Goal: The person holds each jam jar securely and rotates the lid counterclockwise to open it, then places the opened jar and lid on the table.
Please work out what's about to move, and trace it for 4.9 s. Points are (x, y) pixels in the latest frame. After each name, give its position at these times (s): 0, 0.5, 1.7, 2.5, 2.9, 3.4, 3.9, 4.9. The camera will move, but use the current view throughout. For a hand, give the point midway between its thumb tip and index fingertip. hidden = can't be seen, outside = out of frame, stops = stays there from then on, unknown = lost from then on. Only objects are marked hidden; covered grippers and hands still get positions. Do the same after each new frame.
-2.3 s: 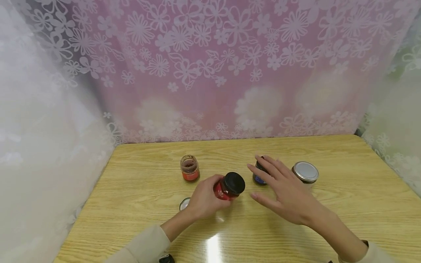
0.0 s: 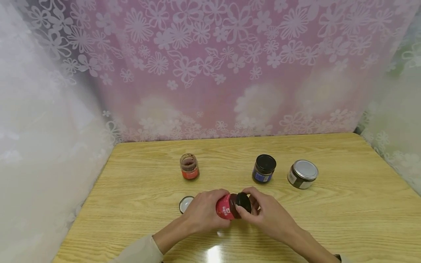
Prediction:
right hand: (242, 202) (241, 202) (241, 195) (241, 194) (239, 199) (239, 206) (240, 196) (241, 206)

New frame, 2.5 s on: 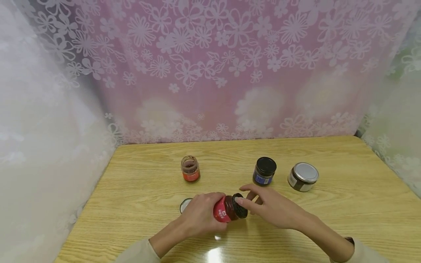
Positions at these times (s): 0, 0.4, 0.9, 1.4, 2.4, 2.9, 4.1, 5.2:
jam jar with red label: (226, 209) (227, 208) (227, 210) (226, 210) (226, 211) (225, 203) (228, 177) (229, 169)
black jar lid with white inside: (240, 205) (240, 204) (241, 206) (238, 206) (241, 206) (250, 196) (254, 203) (252, 206)
left hand: (231, 212) (232, 211) (231, 214) (231, 213) (231, 215) (229, 207) (233, 179) (236, 171)
right hand: (242, 196) (240, 201) (240, 208) (241, 198) (242, 208) (251, 196) (256, 204) (253, 206)

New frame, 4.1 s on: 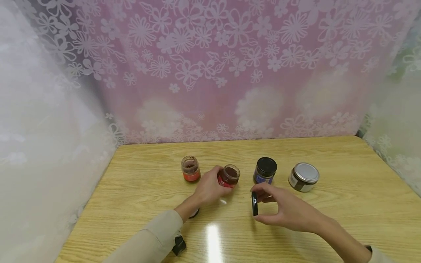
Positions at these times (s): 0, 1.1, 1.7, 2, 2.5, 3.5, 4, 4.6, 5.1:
black jar lid with white inside: (255, 203) (252, 206) (256, 203) (259, 201) (258, 201) (241, 208) (237, 209) (235, 210) (233, 211)
left hand: (233, 179) (236, 171) (228, 171) (224, 180) (222, 196) (221, 206) (220, 207) unknown
right hand: (256, 204) (253, 206) (258, 203) (260, 201) (258, 200) (242, 208) (239, 209) (238, 210) (237, 212)

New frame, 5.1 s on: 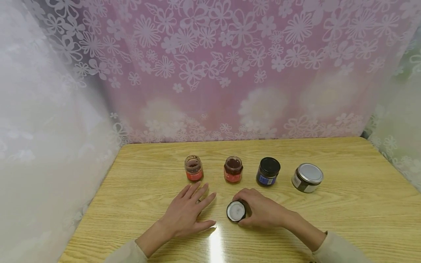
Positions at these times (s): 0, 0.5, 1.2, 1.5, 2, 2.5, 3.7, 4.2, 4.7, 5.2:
right hand: (239, 212) (240, 211) (239, 211) (239, 210) (238, 210) (237, 208) (274, 181) (291, 173) (294, 171) unknown

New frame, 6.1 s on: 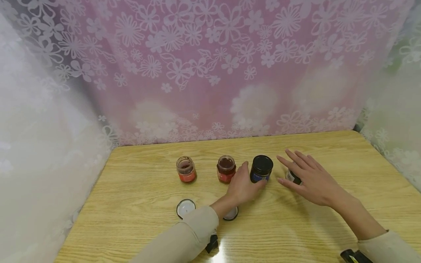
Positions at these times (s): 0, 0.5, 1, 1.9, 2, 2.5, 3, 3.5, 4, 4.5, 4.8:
jam jar with blue label: (261, 172) (261, 172) (261, 172) (266, 181) (266, 182) (263, 190) (263, 197) (260, 202) (262, 208) (261, 214) (261, 213)
black jar lid: (262, 164) (262, 163) (264, 163) (271, 174) (272, 175) (273, 184) (272, 192) (273, 197) (276, 204) (276, 210) (276, 208)
left hand: (261, 170) (267, 169) (269, 172) (274, 181) (274, 182) (272, 191) (271, 199) (269, 205) (267, 211) (268, 217) (267, 218)
right hand: (283, 168) (285, 168) (286, 169) (292, 170) (293, 170) (292, 176) (287, 186) (282, 193) (272, 200) (270, 204) (270, 204)

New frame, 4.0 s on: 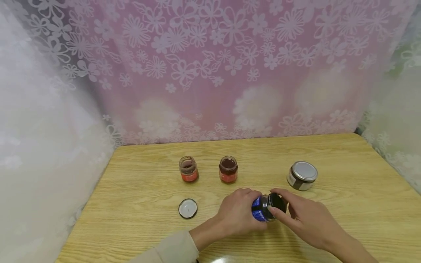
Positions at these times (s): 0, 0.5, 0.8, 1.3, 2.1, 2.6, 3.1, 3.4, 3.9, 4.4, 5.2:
jam jar with blue label: (264, 208) (263, 214) (263, 213) (259, 211) (257, 213) (258, 215) (260, 204) (261, 199) (265, 191) (267, 185) (270, 174)
black jar lid: (278, 204) (278, 210) (278, 208) (273, 205) (270, 209) (273, 211) (287, 201) (294, 200) (293, 203) (290, 207) (287, 210)
left hand: (269, 211) (270, 217) (269, 218) (265, 216) (262, 217) (264, 219) (264, 209) (265, 202) (269, 194) (271, 190) (274, 179)
right hand: (274, 201) (272, 205) (272, 204) (271, 204) (268, 204) (272, 210) (286, 200) (293, 199) (293, 202) (291, 205) (286, 210)

